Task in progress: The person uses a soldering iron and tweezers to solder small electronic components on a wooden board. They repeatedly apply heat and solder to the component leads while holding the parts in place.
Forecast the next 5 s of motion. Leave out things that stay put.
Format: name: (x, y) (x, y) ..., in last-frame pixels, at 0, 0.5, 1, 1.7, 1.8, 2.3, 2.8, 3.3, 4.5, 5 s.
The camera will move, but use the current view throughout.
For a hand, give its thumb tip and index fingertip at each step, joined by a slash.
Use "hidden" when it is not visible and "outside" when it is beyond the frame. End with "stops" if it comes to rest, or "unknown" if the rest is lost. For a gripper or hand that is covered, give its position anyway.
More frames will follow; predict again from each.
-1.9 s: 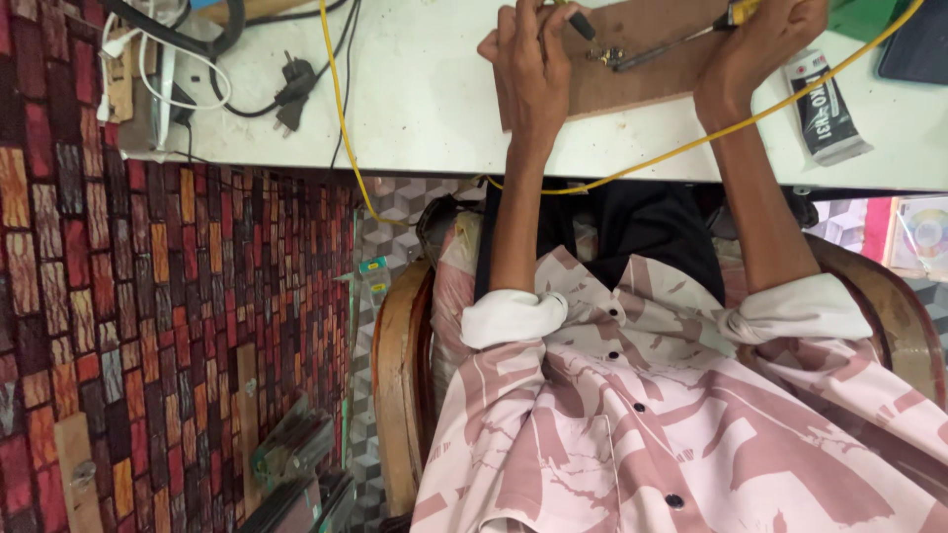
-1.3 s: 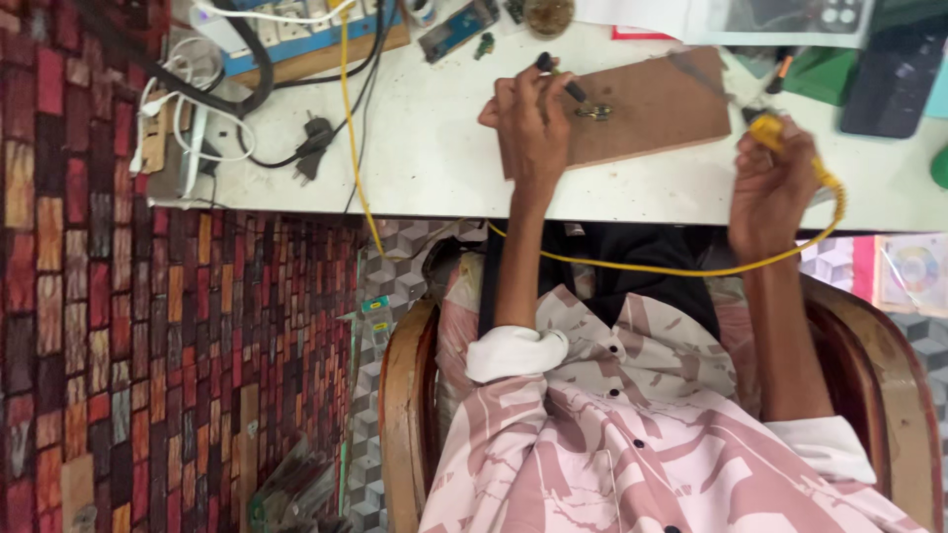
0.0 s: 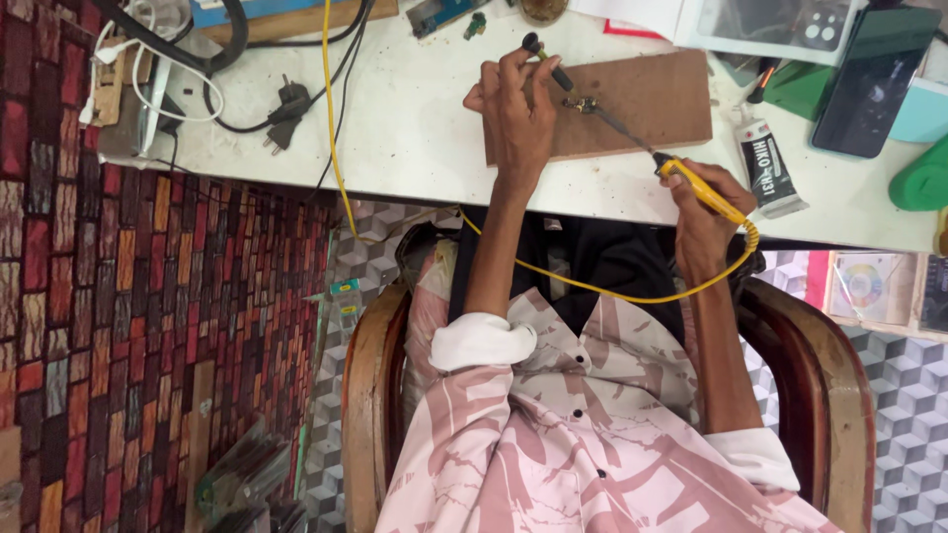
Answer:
yellow soldering iron: (674, 170) (669, 170) (674, 170) (686, 159) (683, 159) (676, 161) (694, 154) (710, 151) (787, 221) (777, 224)
black and green precision screwdriver: (552, 67) (555, 67) (557, 66) (554, 67) (554, 66) (555, 65) (553, 69) (545, 90) (766, 206) (790, 213)
left hand: (546, 67)/(535, 54) (549, 67)/(539, 52) (549, 66)/(539, 50) (554, 65)/(537, 53) (557, 64)/(537, 52) (560, 63)/(538, 51) (552, 62)/(529, 56) (534, 87)/(526, 67) (784, 292)/(777, 253) (763, 284)/(796, 272)
right hand: (673, 179)/(682, 164) (670, 179)/(681, 166) (675, 178)/(687, 171) (698, 166)/(702, 163) (697, 164)/(699, 161) (686, 163)/(691, 163) (714, 161)/(714, 170) (738, 156)/(723, 157) (833, 218)/(790, 212) (820, 219)/(779, 209)

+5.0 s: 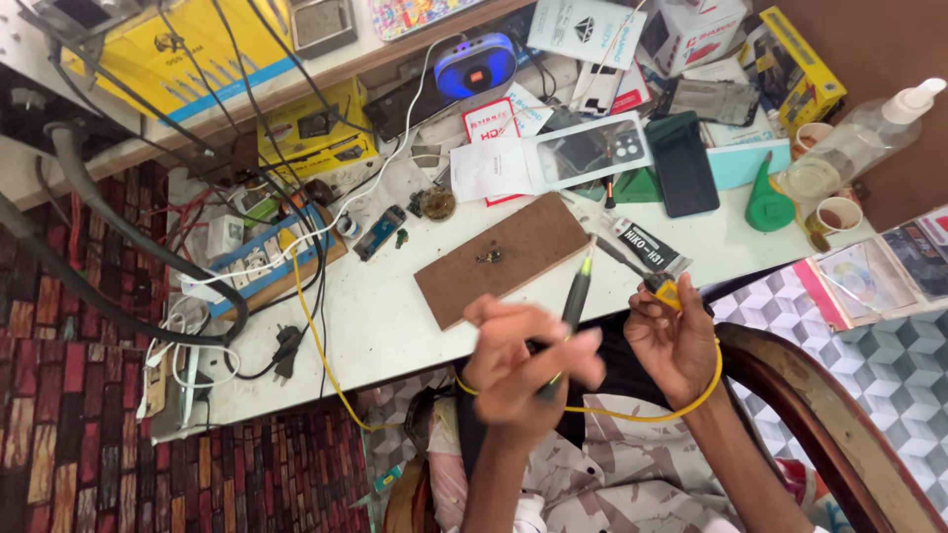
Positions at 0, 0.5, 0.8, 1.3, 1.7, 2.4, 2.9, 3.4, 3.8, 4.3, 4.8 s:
yellow soldering iron: (664, 289) (666, 273) (656, 276) (657, 261) (642, 259) (575, 213) (574, 218) (576, 208) (582, 219) (595, 223) (599, 227)
black and green precision screwdriver: (572, 311) (439, 318) (465, 306) (432, 253) (452, 249) (457, 259) (444, 264) (459, 251) (453, 254) (470, 260) (462, 245)
left hand: (595, 359)/(582, 350) (446, 330)/(453, 310) (468, 340)/(476, 322) (433, 280)/(442, 263) (453, 276)/(461, 260) (450, 257)/(449, 245) (437, 264)/(440, 256) (446, 253)/(449, 245) (442, 254)/(446, 247) (456, 259)/(462, 251) (453, 238)/(459, 237)
right hand: (691, 273)/(656, 278) (690, 259)/(655, 274) (682, 262)/(652, 270) (674, 252)/(650, 266) (669, 252)/(636, 259) (589, 214)/(581, 206) (582, 219)/(576, 209) (589, 211)/(580, 201) (596, 219)/(585, 212) (622, 217)/(606, 212) (630, 218)/(608, 218)

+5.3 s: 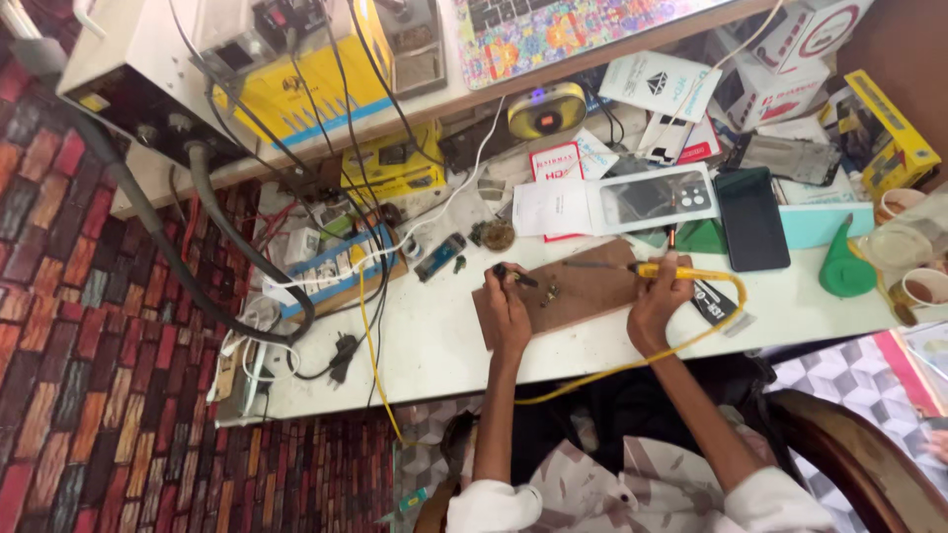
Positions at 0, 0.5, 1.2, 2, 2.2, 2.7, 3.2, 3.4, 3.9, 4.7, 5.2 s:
yellow soldering iron: (646, 269) (653, 267) (649, 278) (647, 274) (646, 270) (602, 255) (583, 265) (589, 263) (594, 260) (607, 264) (620, 256)
black and green precision screwdriver: (518, 277) (528, 271) stops
right hand: (674, 249)/(659, 261) (684, 255)/(663, 263) (672, 256)/(659, 272) (669, 250)/(656, 264) (668, 246)/(652, 263) (593, 241)/(606, 253) (568, 280)/(579, 270) (587, 284)/(582, 277) (582, 273)/(591, 260) (593, 270)/(603, 259) (608, 252)/(616, 244)

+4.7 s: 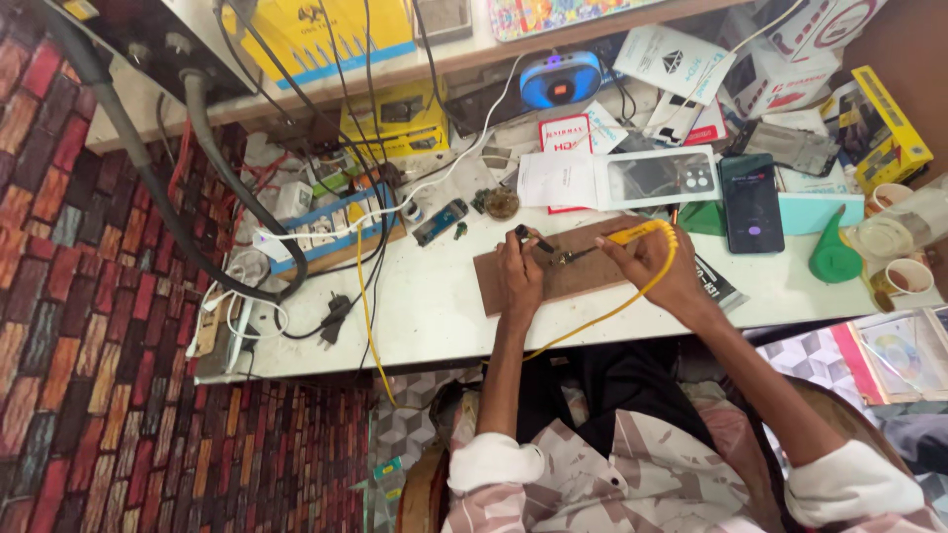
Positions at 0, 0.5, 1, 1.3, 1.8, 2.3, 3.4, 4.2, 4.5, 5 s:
yellow soldering iron: (616, 238) (625, 233) (624, 235) (622, 239) (624, 242) (626, 250) (632, 232) (652, 240) (617, 242) (643, 239)
black and green precision screwdriver: (538, 241) (536, 239) (535, 239) (534, 238) (530, 235) (522, 233) (688, 367) (542, 239) (530, 235) (540, 238)
left hand: (526, 248)/(530, 232) (522, 244)/(528, 232) (519, 244)/(523, 235) (520, 238)/(522, 234) (517, 236)/(521, 232) (507, 230)/(509, 226) (584, 337)/(602, 313) (524, 267)/(536, 237) (529, 266)/(542, 238) (534, 265)/(550, 240)
right hand: (602, 244)/(612, 233) (613, 229)/(622, 221) (612, 234)/(622, 223) (611, 235)/(620, 224) (611, 235)/(618, 226) (612, 240)/(621, 233) (625, 226)/(633, 217) (639, 231)/(649, 228) (612, 239)/(623, 233) (632, 231)/(643, 226)

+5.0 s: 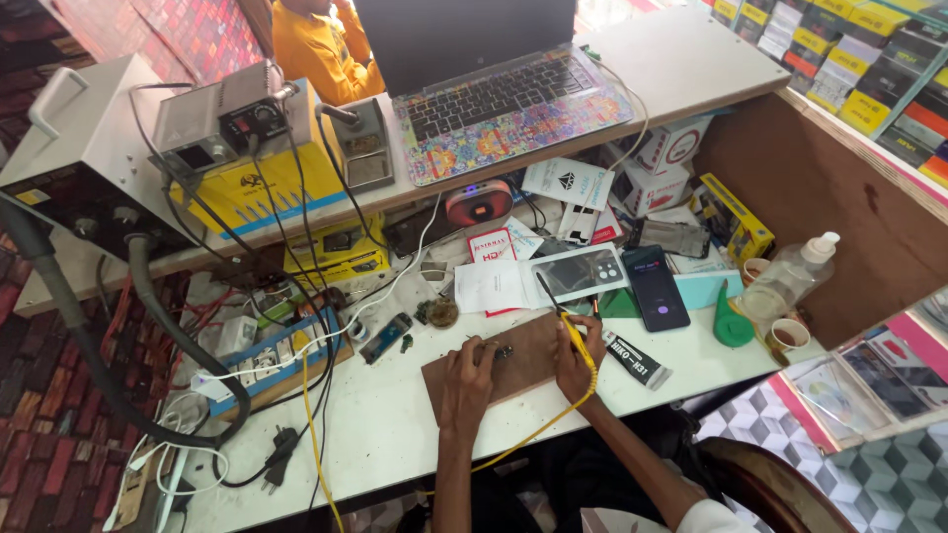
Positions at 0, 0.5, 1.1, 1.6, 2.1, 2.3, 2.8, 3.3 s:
yellow soldering iron: (572, 332) (575, 324) (565, 326) (556, 335) (529, 365) (530, 380) (486, 389) (445, 412)
black and green precision screwdriver: (477, 345) (492, 351) (488, 350) (498, 356) stops
left hand: (479, 370)/(490, 343) (494, 370)/(502, 351) (486, 377)/(496, 357) (508, 386)/(514, 360) (542, 421)/(557, 384) (548, 432)/(563, 405) (491, 429)/(487, 415) (436, 436)/(436, 434)
right hand: (561, 326)/(569, 320) (567, 324)/(576, 319) (554, 324)/(561, 316) (551, 340)/(550, 325) (523, 386)/(529, 355) (524, 399)/(533, 367) (616, 328)/(646, 308) (632, 311)/(696, 277)

